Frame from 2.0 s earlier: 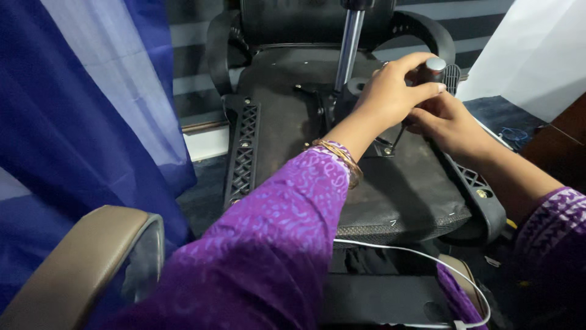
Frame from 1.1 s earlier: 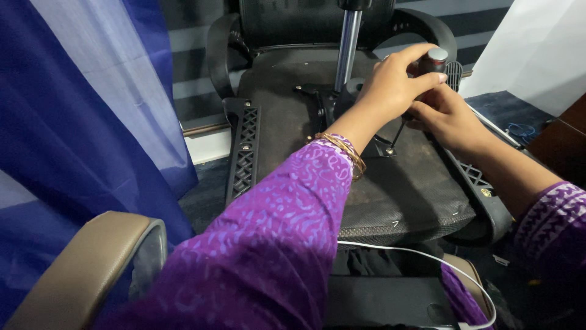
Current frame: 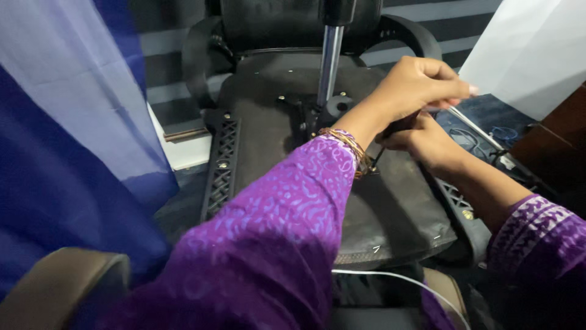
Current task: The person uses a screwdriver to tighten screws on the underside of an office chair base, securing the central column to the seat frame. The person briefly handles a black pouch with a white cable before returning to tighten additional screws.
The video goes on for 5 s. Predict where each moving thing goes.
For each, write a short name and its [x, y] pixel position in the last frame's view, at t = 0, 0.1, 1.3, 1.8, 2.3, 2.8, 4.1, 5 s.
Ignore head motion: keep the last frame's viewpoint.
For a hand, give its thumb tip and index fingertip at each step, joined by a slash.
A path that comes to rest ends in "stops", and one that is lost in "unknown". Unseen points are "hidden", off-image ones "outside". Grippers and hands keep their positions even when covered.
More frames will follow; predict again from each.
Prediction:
red and black screwdriver: [403, 124] [407, 124] hidden [395, 135] [399, 128] [404, 120] [398, 126] hidden
left hand: [474, 93]/[461, 95] [486, 97]/[478, 89] [489, 54]/[460, 81] [489, 75]/[477, 85] [435, 51]/[420, 70] [498, 55]/[474, 69] [456, 36]/[448, 66] [495, 57]/[460, 88]
right hand: [390, 142]/[383, 134] [393, 142]/[383, 131] [407, 98]/[414, 78] [398, 107]/[400, 94] [386, 114]/[373, 108] [392, 108]/[395, 102] [399, 99]/[392, 92] [406, 97]/[405, 89]

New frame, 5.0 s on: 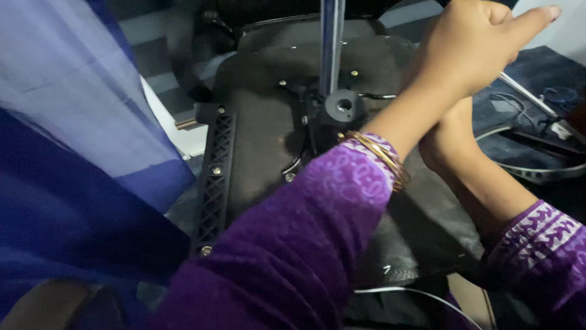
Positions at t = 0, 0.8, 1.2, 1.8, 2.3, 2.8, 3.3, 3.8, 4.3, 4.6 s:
red and black screwdriver: hidden hidden [417, 95] [414, 110] [417, 98] [422, 104] [431, 122] [423, 138] [433, 127] [440, 121]
left hand: [550, 15]/[496, 61] [449, 11]/[436, 41] [475, 27]/[478, 44] [514, 20]/[478, 59] [494, 31]/[474, 66] [543, 32]/[525, 48] [570, 78]/[548, 72] [574, 36]/[506, 80] [510, 7]/[475, 66] [556, 6]/[522, 51]
right hand: [423, 79]/[421, 67] [403, 97]/[386, 96] [403, 112]/[391, 100] [396, 104]/[406, 78] [382, 100]/[407, 78] [413, 99]/[409, 84] [422, 100]/[419, 103] [425, 102]/[426, 86] [426, 95]/[409, 83] [444, 83]/[429, 66]

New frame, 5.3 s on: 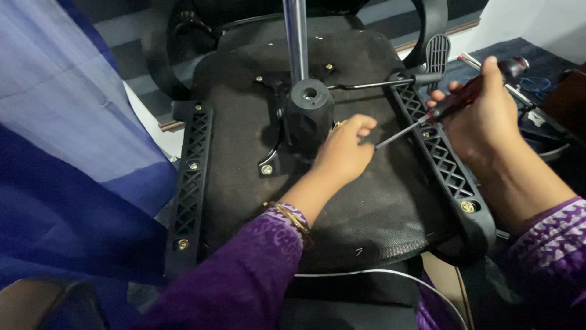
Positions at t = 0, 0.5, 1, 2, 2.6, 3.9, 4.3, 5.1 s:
red and black screwdriver: [456, 101] [450, 108] [465, 115] [567, 131] [567, 132] [529, 157] [531, 153] [537, 145]
left hand: [365, 148]/[368, 126] [360, 156]/[365, 146] [360, 157]/[363, 155] [491, 167]/[504, 160] [488, 174]/[499, 164] outside outside outside
right hand: [494, 61]/[465, 71] [482, 74]/[473, 74] [506, 74]/[486, 75] outside/[584, 99] outside/[570, 113] [563, 111]/[560, 100] [549, 116]/[531, 93] [554, 105]/[540, 100]

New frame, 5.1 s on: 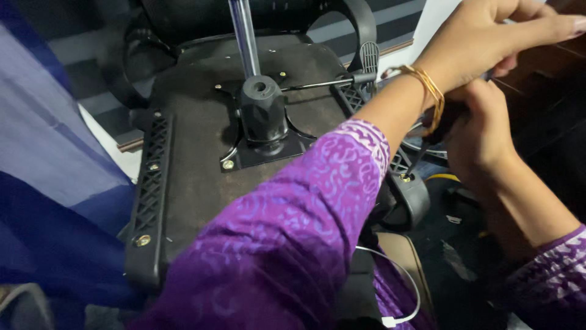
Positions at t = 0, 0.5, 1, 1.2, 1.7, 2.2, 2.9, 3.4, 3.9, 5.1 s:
red and black screwdriver: [447, 119] [460, 121] [472, 123] [468, 113] [485, 118] [511, 122] [452, 111] [312, 171] [251, 165] [135, 179]
left hand: [576, 28]/[554, 42] [567, 18]/[551, 65] [525, 22]/[541, 46] [506, 23]/[527, 51] [434, 171]/[445, 162] [445, 169]/[446, 157] [399, 156]/[397, 142] [267, 176]/[269, 165] [162, 178]/[161, 168] [160, 199]/[163, 182]
right hand: [451, 85]/[441, 83] [524, 82]/[488, 71] [518, 71]/[483, 64] [508, 70]/[479, 69] [542, 82]/[496, 110] [584, 91]/[526, 119] [498, 65]/[460, 94] [324, 174]/[322, 162] [271, 170]/[266, 153] [123, 159]/[130, 133]

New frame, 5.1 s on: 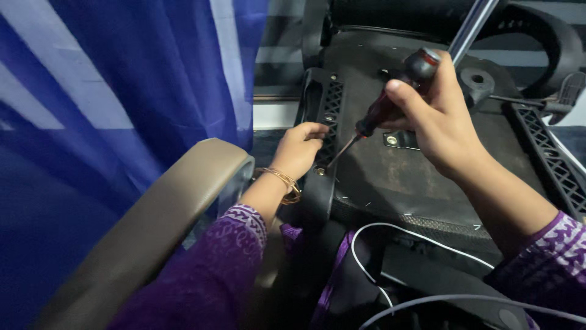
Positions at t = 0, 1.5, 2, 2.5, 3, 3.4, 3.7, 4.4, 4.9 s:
red and black screwdriver: [383, 108] [354, 96] [364, 86] [373, 88] [355, 96] [350, 93] [354, 97] [350, 91] [346, 101]
left hand: [318, 142]/[326, 130] [317, 139]/[324, 131] [348, 21]/[370, 84] [361, 34]/[387, 85] [336, 56]/[368, 95] [315, 91]/[349, 109] [339, 88]/[343, 134] [335, 103]/[343, 128] [325, 105]/[347, 130]
right hand: [395, 86]/[408, 69] [346, 92]/[360, 65] [356, 97]/[365, 66] [376, 43]/[372, 46] [362, 48]/[358, 43] [372, 35]/[356, 40] [374, 45]/[355, 53] [369, 40]/[348, 46] [359, 51]/[338, 72]

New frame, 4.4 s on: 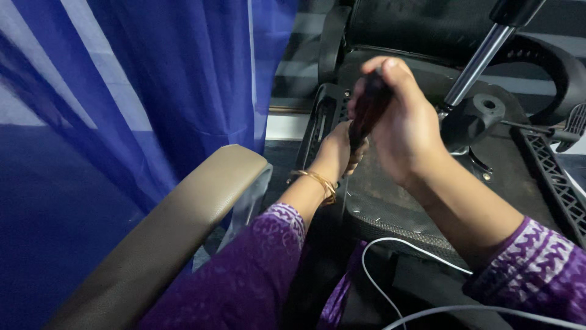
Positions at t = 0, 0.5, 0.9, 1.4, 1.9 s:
left hand: [349, 122]/[356, 146] [339, 124]/[359, 149] [355, 95]/[353, 117] [348, 92]/[355, 133] [337, 98]/[359, 124]
right hand: [391, 68]/[370, 72] [381, 77]/[359, 94] [392, 76]/[367, 93] [390, 76]/[363, 89] [372, 74]/[367, 59]

